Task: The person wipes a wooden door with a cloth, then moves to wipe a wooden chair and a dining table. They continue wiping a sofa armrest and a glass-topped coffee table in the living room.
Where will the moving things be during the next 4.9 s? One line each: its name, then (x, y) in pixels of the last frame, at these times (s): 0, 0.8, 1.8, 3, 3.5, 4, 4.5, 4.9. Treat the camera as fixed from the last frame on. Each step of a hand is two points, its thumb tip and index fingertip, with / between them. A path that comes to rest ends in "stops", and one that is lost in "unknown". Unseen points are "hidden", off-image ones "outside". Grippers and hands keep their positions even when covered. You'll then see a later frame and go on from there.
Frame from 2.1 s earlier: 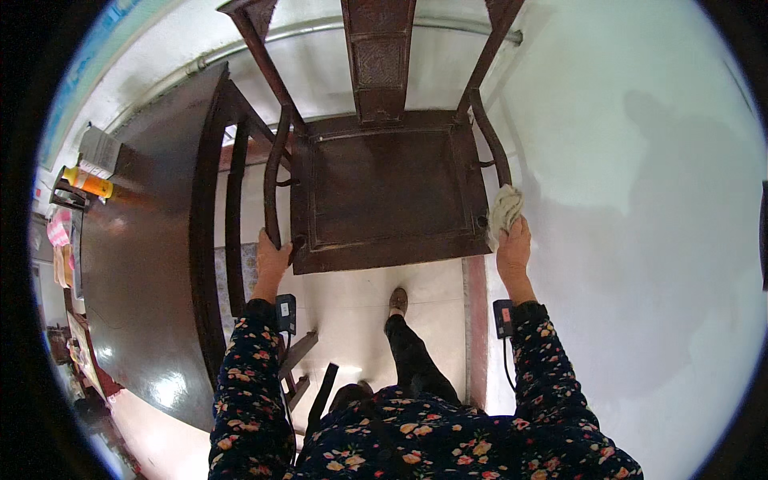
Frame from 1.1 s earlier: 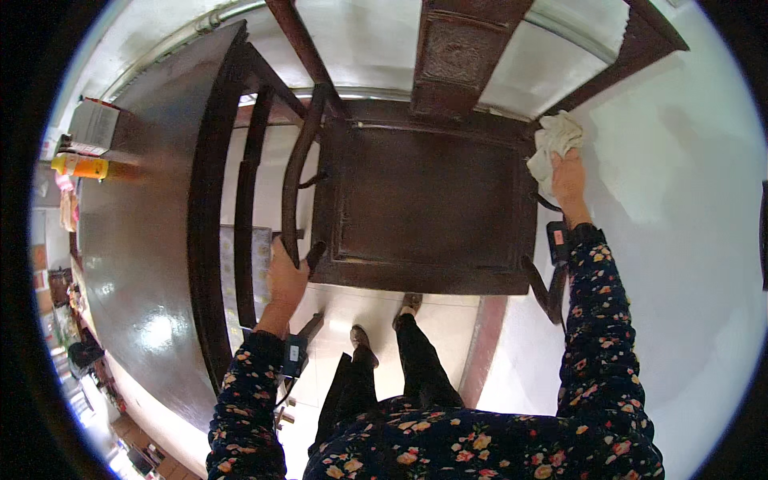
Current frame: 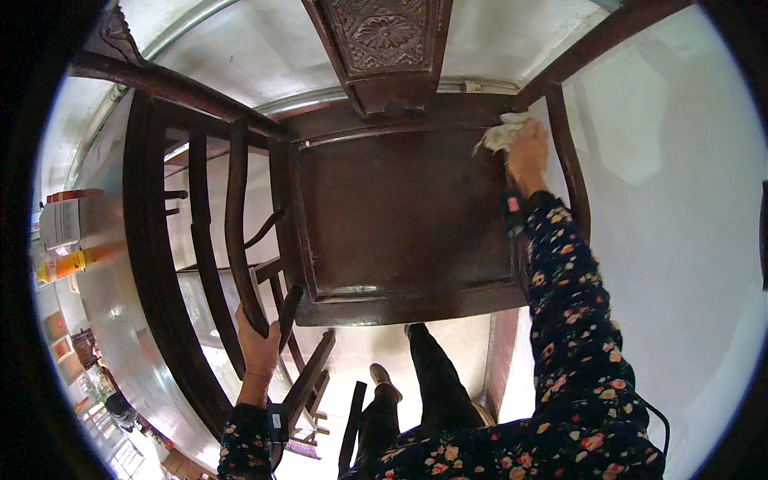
beige cleaning cloth: (505, 132) (445, 122) (299, 164) (294, 187) (300, 255) (331, 262) (339, 310) (491, 266)
left hand: (273, 323)/(243, 300) (277, 328)/(247, 305) (283, 329)/(251, 307) (286, 327)/(254, 303) (282, 322)/(250, 299) (281, 313)/(254, 292) (285, 302)/(255, 285) (281, 299)/(257, 283)
right hand: (513, 132)/(526, 119) (438, 123)/(443, 101) (276, 178)/(261, 171) (304, 208)/(289, 203) (298, 276)/(287, 272) (346, 278)/(331, 270) (307, 321)/(301, 314) (496, 288)/(501, 267)

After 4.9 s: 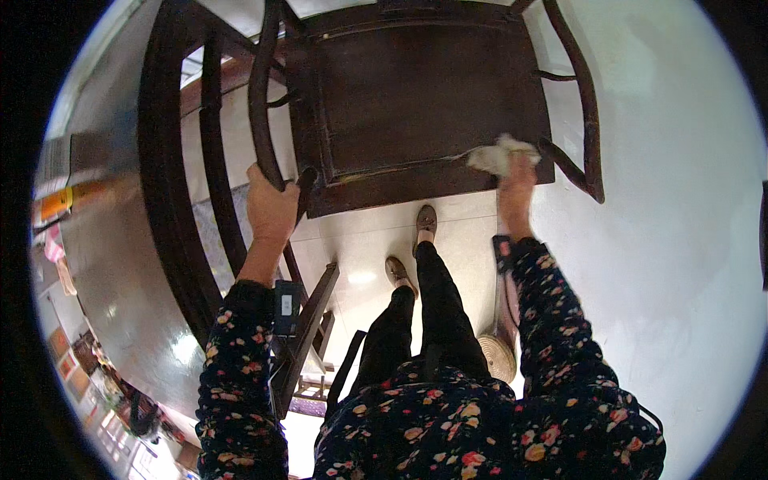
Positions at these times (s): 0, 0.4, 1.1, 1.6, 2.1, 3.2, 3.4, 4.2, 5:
beige cleaning cloth: (500, 156) (469, 159) (530, 109) (390, 116) (331, 109) (484, 34) (469, 34) (391, 116) (529, 106)
left hand: (290, 184)/(264, 169) (282, 189)/(258, 171) (280, 201)/(256, 179) (282, 205)/(255, 186) (285, 210)/(254, 188) (282, 225)/(253, 206) (284, 221)/(254, 199) (290, 210)/(259, 186) (279, 203)/(252, 182)
right hand: (507, 179)/(510, 156) (464, 180)/(472, 162) (530, 122)/(541, 112) (412, 120)/(401, 109) (346, 121)/(335, 108) (500, 35)/(495, 16) (471, 37)/(469, 18) (407, 109)/(399, 105) (519, 117)/(528, 102)

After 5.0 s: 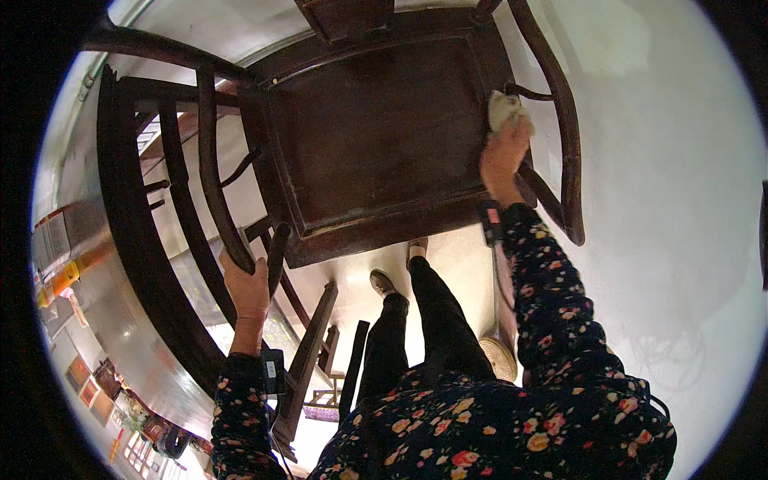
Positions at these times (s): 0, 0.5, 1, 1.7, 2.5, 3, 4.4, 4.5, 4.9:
beige cleaning cloth: (506, 113) (467, 146) (392, 203) (187, 338) (58, 248) (80, 309) (86, 182) (92, 236) (174, 380)
left hand: (258, 259)/(230, 243) (257, 252)/(232, 238) (273, 295)/(248, 266) (236, 418)/(221, 413) (175, 362)/(155, 353) (173, 368)/(153, 360) (172, 360)/(152, 351) (170, 359)/(151, 349) (154, 368)/(143, 358)
right hand: (493, 132)/(501, 114) (474, 170)/(470, 153) (400, 236)/(391, 221) (201, 360)/(181, 354) unknown

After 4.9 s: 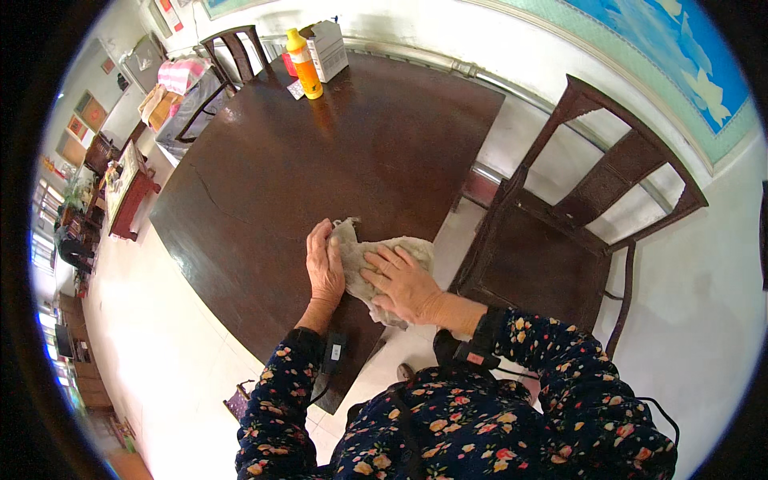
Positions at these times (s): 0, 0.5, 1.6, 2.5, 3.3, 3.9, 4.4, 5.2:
beige cleaning cloth: (374, 266) (436, 111) (440, 94) (322, 340) (435, 122) (426, 136) (427, 145) (302, 206)
left hand: (335, 240)/(330, 224) (341, 261)/(334, 237) (339, 261)/(333, 236) (257, 354)/(254, 350) (360, 443)/(374, 443) (376, 432)/(387, 430) (391, 445)/(402, 443) (277, 353)/(269, 347)
right hand: (376, 297)/(364, 264) (427, 115)/(433, 104) (431, 91)/(437, 83) (328, 356)/(305, 333) (427, 125)/(435, 108) (419, 142)/(425, 123) (420, 150)/(425, 132) (305, 224)/(291, 207)

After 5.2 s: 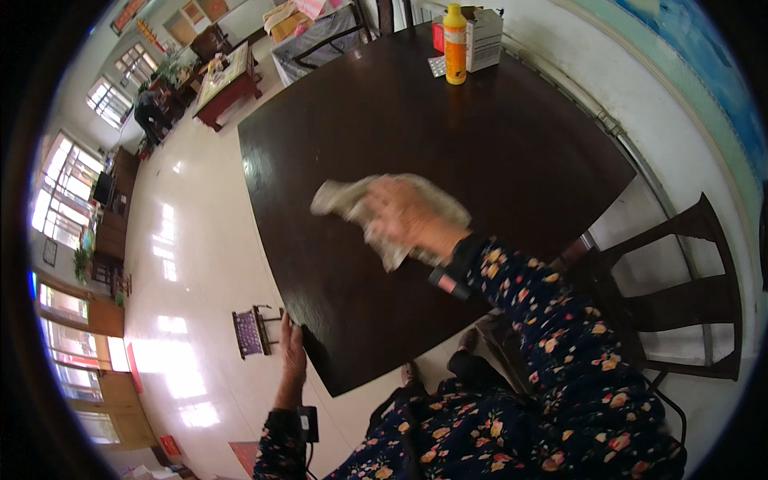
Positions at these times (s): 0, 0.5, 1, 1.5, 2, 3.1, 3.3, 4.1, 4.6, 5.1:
beige cleaning cloth: (382, 210) (469, 131) (333, 288) (468, 267) (372, 330) (446, 200) (380, 278) (564, 233) (589, 264) hidden
left hand: (294, 326)/(290, 313) (307, 330)/(298, 316) (314, 322)/(315, 309) (310, 363)/(319, 354) (311, 361)/(304, 346) (315, 318)/(292, 303) (321, 322)/(297, 303) (319, 307)/(293, 290) (300, 332)/(283, 313) (306, 347)/(287, 325)
right hand: (377, 225)/(372, 200) (448, 133)/(462, 115) (312, 307)/(302, 279) (461, 286)/(468, 255) (373, 352)/(364, 319) (410, 208)/(416, 184) (349, 302)/(343, 271) (578, 239)/(587, 237) (598, 251)/(588, 241) (597, 258)/(586, 253)

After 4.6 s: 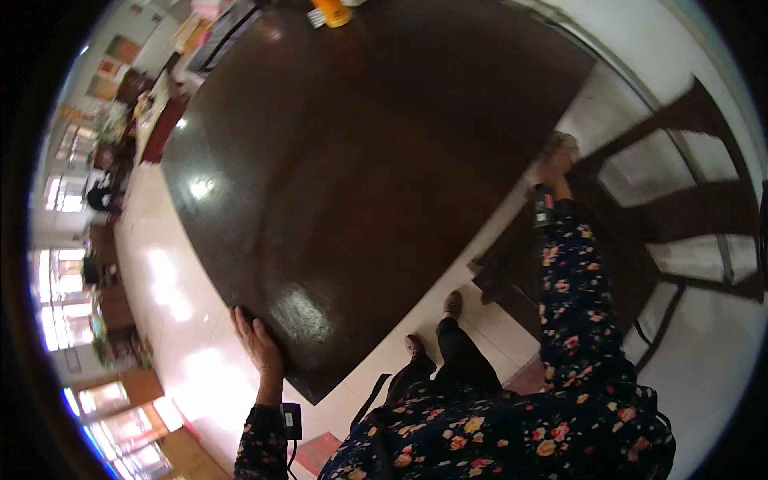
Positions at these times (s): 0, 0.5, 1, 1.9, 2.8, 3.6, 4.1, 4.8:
beige cleaning cloth: (557, 152) hidden hidden (227, 185) (218, 129) (205, 95) (183, 80) (192, 77)
left hand: (255, 320)/(236, 306) (254, 333)/(233, 317) (245, 217)/(223, 205) (306, 403)/(304, 394) (240, 375)/(242, 372) (234, 353)/(235, 350) (189, 307)/(194, 308) (165, 261)/(168, 262)
right hand: (562, 134)/(548, 127) (563, 142)/(549, 141) (429, 164)/(431, 172) (260, 204)/(246, 169) (235, 143)/(218, 127) (218, 114)/(202, 92) (191, 92)/(183, 77) (192, 81)/(192, 70)

